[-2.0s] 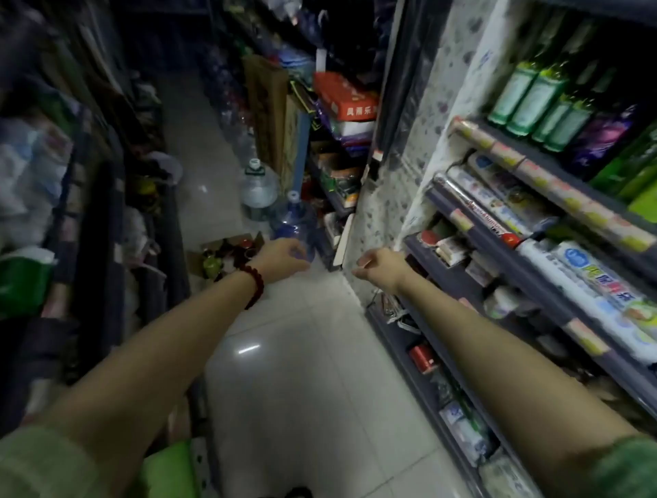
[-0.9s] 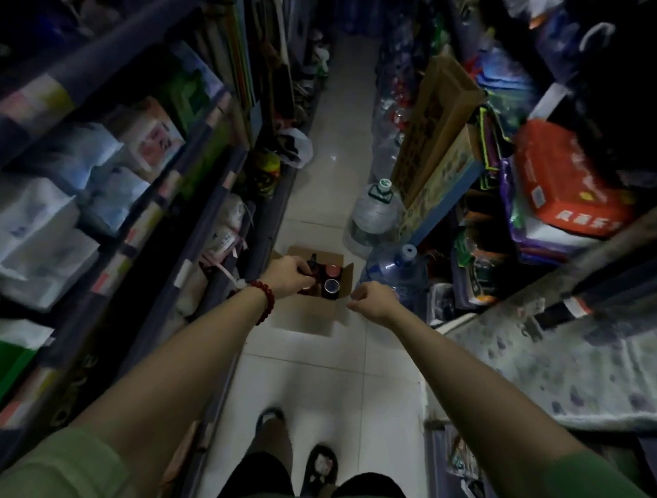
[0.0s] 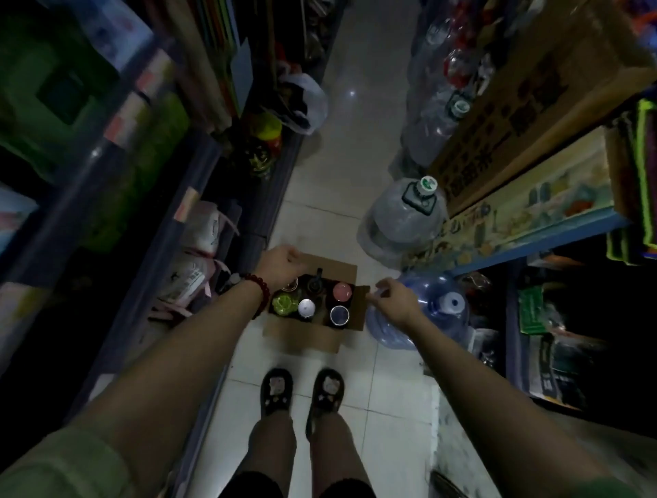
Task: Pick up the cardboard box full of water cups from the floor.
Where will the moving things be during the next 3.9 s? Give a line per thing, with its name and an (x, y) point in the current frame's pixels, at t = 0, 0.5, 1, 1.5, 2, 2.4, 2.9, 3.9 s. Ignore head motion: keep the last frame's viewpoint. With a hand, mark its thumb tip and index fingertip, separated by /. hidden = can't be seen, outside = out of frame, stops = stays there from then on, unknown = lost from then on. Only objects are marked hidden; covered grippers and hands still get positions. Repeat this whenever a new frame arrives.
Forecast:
open cardboard box: (313, 304) (313, 304) (313, 304) (312, 301) (313, 296) (317, 292) (332, 270) (447, 282)
gold thermos: (291, 285) (291, 285) (291, 285) (291, 285) (290, 279) (289, 269) (294, 230) (438, 212)
dark navy thermos: (340, 316) (340, 316) (340, 316) (340, 316) (339, 307) (349, 304) (386, 292) (503, 328)
lime green sports bottle: (285, 304) (285, 304) (285, 304) (285, 304) (285, 300) (282, 295) (281, 268) (407, 243)
red thermos with black label: (342, 293) (342, 293) (342, 293) (342, 293) (342, 286) (353, 279) (392, 255) (523, 291)
left hand: (306, 264)/(300, 257) (289, 285)/(279, 277) (279, 283)/(263, 275) (275, 278)/(271, 283) (273, 273)/(271, 280) (269, 262)/(266, 274) (264, 214)/(260, 233) (413, 184)/(390, 197)
right hand: (367, 292)/(376, 291) (351, 301)/(367, 296) (357, 290)/(370, 295) (353, 299)/(363, 300) (356, 292)/(359, 302) (369, 285)/(375, 294) (420, 267)/(426, 277) (571, 322)/(564, 343)

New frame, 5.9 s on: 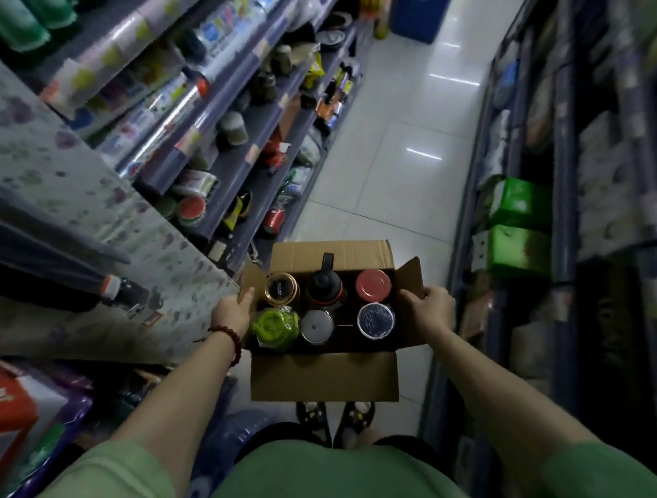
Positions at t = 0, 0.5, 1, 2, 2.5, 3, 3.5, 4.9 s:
open cardboard box: (327, 319) (374, 296) (392, 228) (418, 106) (380, 82) (361, 86) (365, 129) (366, 243)
gold thermos: (281, 291) (342, 257) (366, 184) (395, 68) (356, 49) (345, 68) (364, 127) (387, 256)
dark navy thermos: (376, 322) (421, 307) (434, 240) (452, 108) (408, 80) (371, 74) (352, 110) (341, 233)
lime green sports bottle: (276, 328) (328, 291) (352, 215) (390, 98) (359, 76) (364, 86) (390, 130) (395, 241)
red thermos with black label: (373, 286) (429, 271) (444, 201) (457, 67) (404, 42) (357, 47) (336, 95) (339, 240)
left hand: (251, 287)/(246, 306) (312, 246)/(306, 266) (342, 175)/(334, 193) (373, 69)/(370, 91) (336, 54)/(329, 72) (330, 91)/(342, 103) (365, 151)/(372, 165) (404, 261)/(404, 259)
right hand: (400, 288)/(410, 301) (457, 279)/(465, 293) (471, 205)/(477, 218) (478, 61)/(482, 73) (422, 33)/(427, 40) (370, 27)/(373, 33) (340, 70)/(341, 72) (328, 233)/(326, 227)

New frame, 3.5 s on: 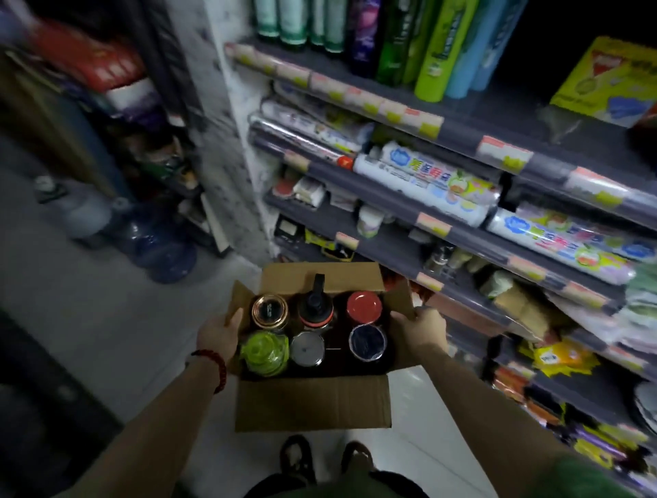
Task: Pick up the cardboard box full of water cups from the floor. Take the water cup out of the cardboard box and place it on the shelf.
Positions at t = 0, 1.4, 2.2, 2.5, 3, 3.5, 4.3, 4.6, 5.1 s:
open cardboard box: (316, 345) (254, 370) (249, 379) (250, 379) (251, 373) stops
gold thermos: (270, 313) (217, 383) (219, 389) (220, 388) (220, 388) (220, 386) (211, 382) (205, 377) (192, 303)
dark navy thermos: (368, 344) (278, 343) (272, 357) (274, 356) (274, 356) (271, 356) (266, 348) (259, 340) (240, 280)
lime green sports bottle: (265, 353) (234, 402) stops
red thermos with black label: (363, 308) (259, 330) (255, 346) stops
left hand: (241, 309)/(239, 327) (201, 401)/(211, 408) (203, 405)/(211, 413) (199, 409)/(196, 415) (215, 375)/(205, 372) (229, 380)/(217, 373) (222, 373)/(197, 380) (210, 366)/(186, 370) (189, 293)/(147, 282)
right hand: (394, 313)/(401, 320) (270, 321)/(280, 321) (266, 339)/(276, 340) (271, 335)/(278, 333) (256, 342)/(257, 327) (261, 368)/(261, 349) (255, 359)/(258, 336) (245, 345)/(248, 327) (226, 273)/(222, 247)

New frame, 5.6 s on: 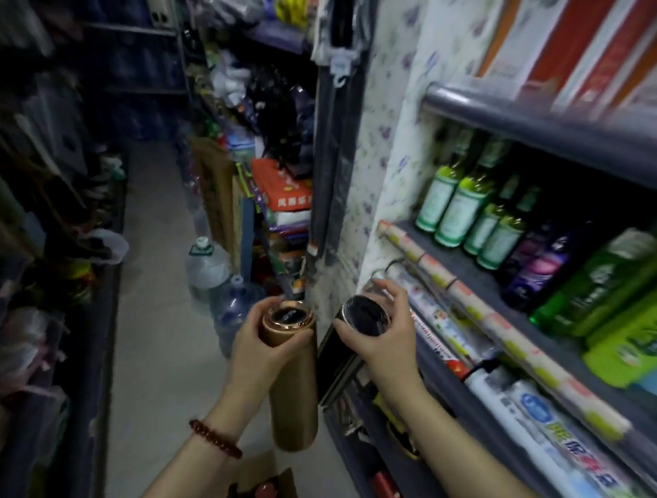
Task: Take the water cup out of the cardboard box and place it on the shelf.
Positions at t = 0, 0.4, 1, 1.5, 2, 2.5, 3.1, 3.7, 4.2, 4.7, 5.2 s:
gold thermos: (293, 375) (359, 308) outside hidden hidden outside outside outside outside outside outside
dark navy thermos: (346, 351) (417, 320) outside outside hidden outside outside outside outside outside outside
left hand: (312, 338)/(290, 303) (396, 282)/(386, 242) outside unknown
right hand: (334, 327)/(369, 287) (405, 270)/(456, 242) outside unknown

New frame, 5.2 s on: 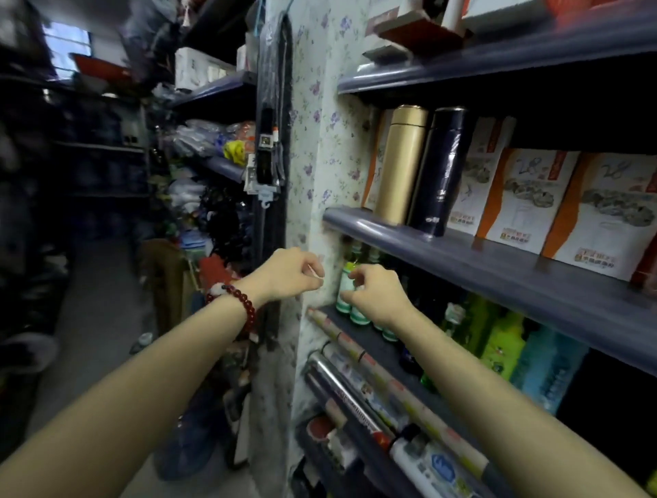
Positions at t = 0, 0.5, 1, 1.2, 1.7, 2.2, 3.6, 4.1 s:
left hand: (322, 282)/(324, 277) (153, 432)/(141, 445) outside outside outside outside outside outside/(129, 459)
right hand: (339, 289)/(348, 277) (212, 451)/(229, 440) outside outside outside outside outside outside/(188, 453)

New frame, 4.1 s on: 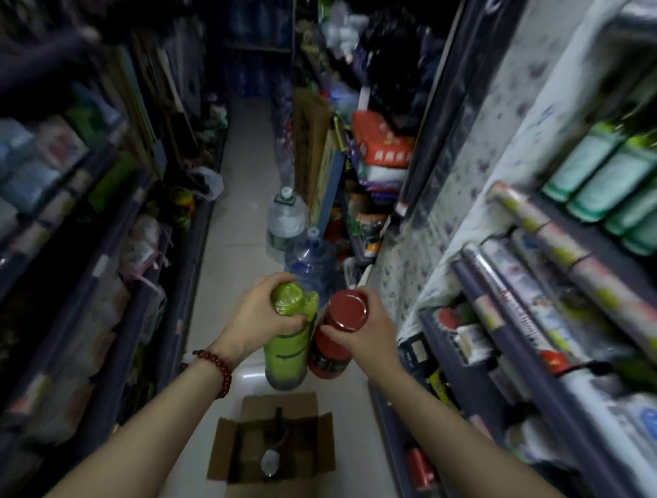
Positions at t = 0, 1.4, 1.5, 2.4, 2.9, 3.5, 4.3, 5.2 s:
lime green sports bottle: (288, 339) outside outside hidden hidden hidden hidden outside
red thermos with black label: (337, 335) outside outside hidden hidden hidden hidden hidden
left hand: (308, 325)/(299, 281) outside outside unknown
right hand: (319, 330)/(348, 295) outside outside unknown

